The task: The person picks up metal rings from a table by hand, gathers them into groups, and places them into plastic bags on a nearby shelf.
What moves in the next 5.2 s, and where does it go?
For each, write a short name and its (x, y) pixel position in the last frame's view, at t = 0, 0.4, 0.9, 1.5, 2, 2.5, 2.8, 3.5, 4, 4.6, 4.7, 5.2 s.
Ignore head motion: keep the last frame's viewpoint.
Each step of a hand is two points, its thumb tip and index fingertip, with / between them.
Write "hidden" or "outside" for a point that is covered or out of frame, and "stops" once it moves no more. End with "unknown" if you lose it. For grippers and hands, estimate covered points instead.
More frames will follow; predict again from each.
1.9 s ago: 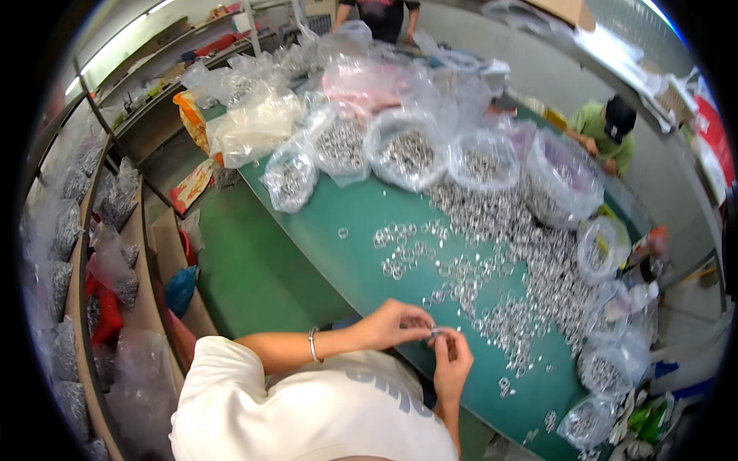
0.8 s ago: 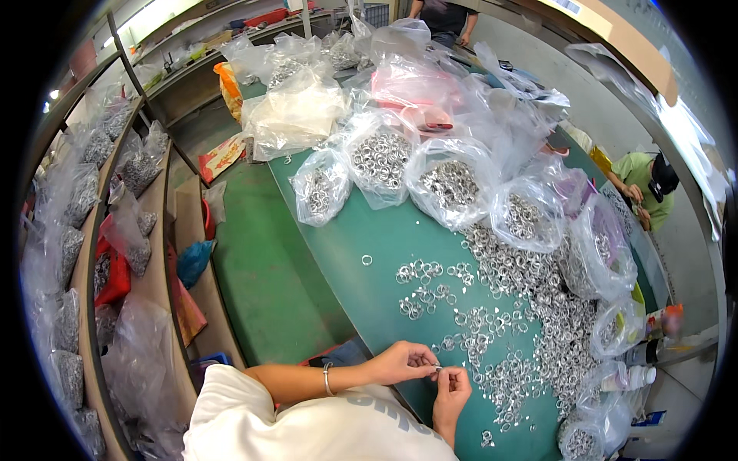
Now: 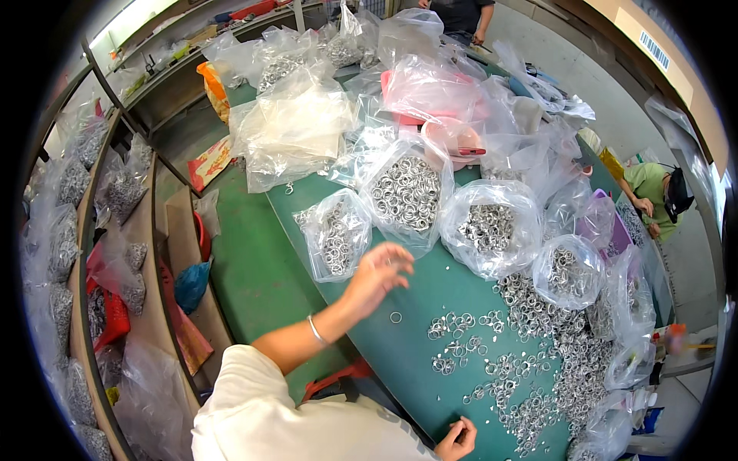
small bunch of silver rings: (398, 260) (408, 253) (421, 244) (430, 292) (436, 330) (454, 365) (463, 384) (480, 419) (568, 443) hidden hidden hidden
left hand: (406, 269)/(409, 262) (395, 210)/(393, 206) (418, 246)/(421, 244) (364, 259)/(369, 256) (430, 322)/(456, 310) (479, 406)/(487, 399) (476, 412)/(482, 407) (480, 419)/(483, 413) (479, 412)/(488, 405) (488, 393)/(505, 388) (482, 393)/(500, 391) (473, 397)/(489, 391)
right hand: (457, 421)/(457, 417) (471, 424)/(475, 421) (465, 425)/(467, 420) (471, 422)/(473, 418) (469, 425)/(471, 420) (467, 415)/(479, 405) (481, 414)/(484, 413) (484, 419)/(483, 417) (573, 431)/(571, 433) (497, 415)/(512, 404) (489, 413)/(502, 403) (491, 405)/(502, 399)

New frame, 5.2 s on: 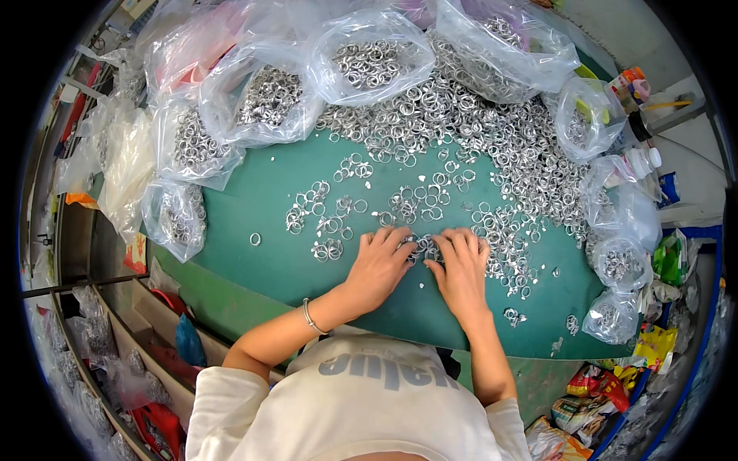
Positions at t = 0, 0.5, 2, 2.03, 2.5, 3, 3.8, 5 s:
tangled bunch of silver rings: (424, 247) (422, 248) (425, 265) (425, 265) (426, 267) (428, 268) (428, 263) (437, 269)
left hand: (405, 262)/(415, 245) (401, 269)/(407, 253) (407, 270)/(416, 257) (407, 271)/(417, 259) (413, 267)/(416, 263) (420, 280)/(425, 263) (417, 273)/(422, 254) (417, 273)/(422, 264)
right hand: (436, 259)/(441, 246) (440, 250)/(443, 239) (427, 268)/(425, 266) (427, 268)/(425, 267) (432, 263)/(427, 275) (431, 264)/(428, 273) (432, 263)/(431, 268) (437, 269)/(440, 264)

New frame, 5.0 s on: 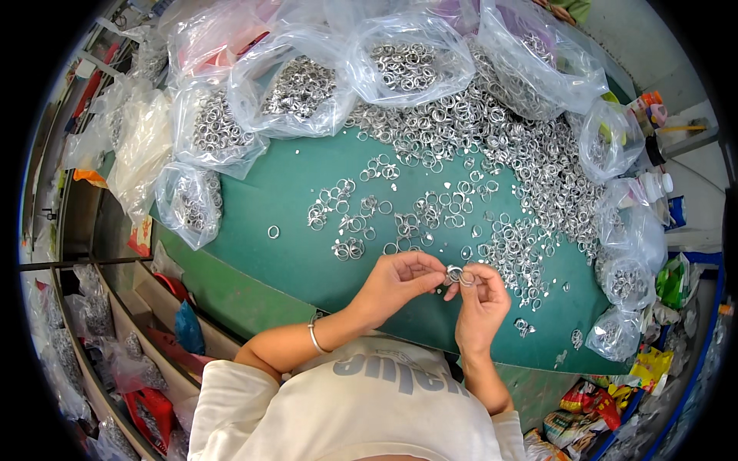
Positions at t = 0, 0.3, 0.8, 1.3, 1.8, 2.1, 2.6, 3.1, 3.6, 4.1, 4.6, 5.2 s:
tangled bunch of silver rings: (458, 275) (453, 273) (446, 273) (453, 274) (443, 278) (445, 281) (483, 293) hidden hidden hidden hidden hidden
interlocked silver rings: hidden hidden hidden hidden hidden hidden (415, 245) (399, 234) (410, 253) (434, 252) (461, 272) (459, 281)
left hand: (438, 278)/(443, 269) (436, 272)/(450, 268) (433, 274)/(434, 269) (436, 282)/(436, 276) (439, 288)/(442, 270) (440, 283)/(449, 271) (412, 248)/(418, 249) (397, 235)/(409, 226) (411, 250)/(422, 262) (435, 260)/(443, 265) (452, 279)/(456, 269) (445, 285)/(448, 277)
right hand: (458, 276)/(461, 271) (455, 277)/(460, 271) (455, 278)/(452, 273) (456, 282)/(461, 261) (450, 286)/(452, 277) (448, 286)/(452, 280) (493, 284)/(483, 280) (475, 238)/(482, 232) (505, 261)/(501, 260) (558, 235)/(558, 224) (459, 282)/(462, 267) (465, 283)/(465, 287)

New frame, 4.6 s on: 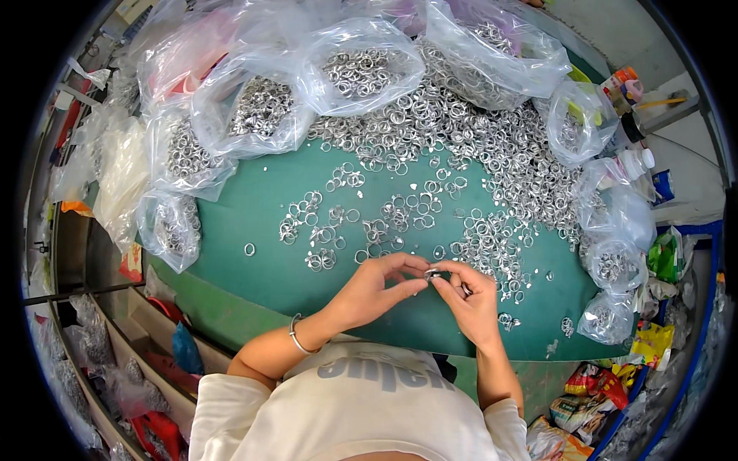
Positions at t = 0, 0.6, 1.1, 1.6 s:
interlocked silver rings: (432, 273) (430, 282) (424, 287) (445, 266)
left hand: (423, 281)/(427, 270) (416, 288)/(417, 280) (413, 290)/(417, 281) (406, 265)/(404, 266)
right hand: (432, 282)/(434, 268) (437, 284)/(437, 287) (417, 298)/(422, 301) (439, 273)/(445, 259)

